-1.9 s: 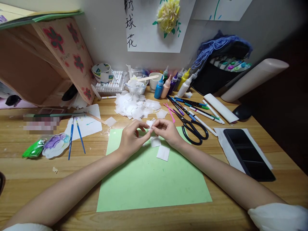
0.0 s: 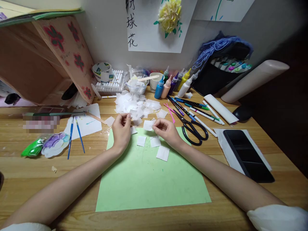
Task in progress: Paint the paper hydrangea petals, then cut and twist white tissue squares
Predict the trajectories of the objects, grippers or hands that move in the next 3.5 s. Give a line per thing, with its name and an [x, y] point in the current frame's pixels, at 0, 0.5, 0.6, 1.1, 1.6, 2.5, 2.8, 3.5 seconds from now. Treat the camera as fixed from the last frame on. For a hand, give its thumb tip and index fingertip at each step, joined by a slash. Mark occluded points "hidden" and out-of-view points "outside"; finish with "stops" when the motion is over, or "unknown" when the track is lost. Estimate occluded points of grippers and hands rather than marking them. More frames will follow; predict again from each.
left hand: [131, 115]/[131, 116] [148, 128]/[150, 126] [148, 129]/[150, 127] [149, 129]/[149, 128] [148, 129]/[151, 126] [148, 129]/[151, 126] [148, 129]/[151, 126] [149, 130]/[152, 130]

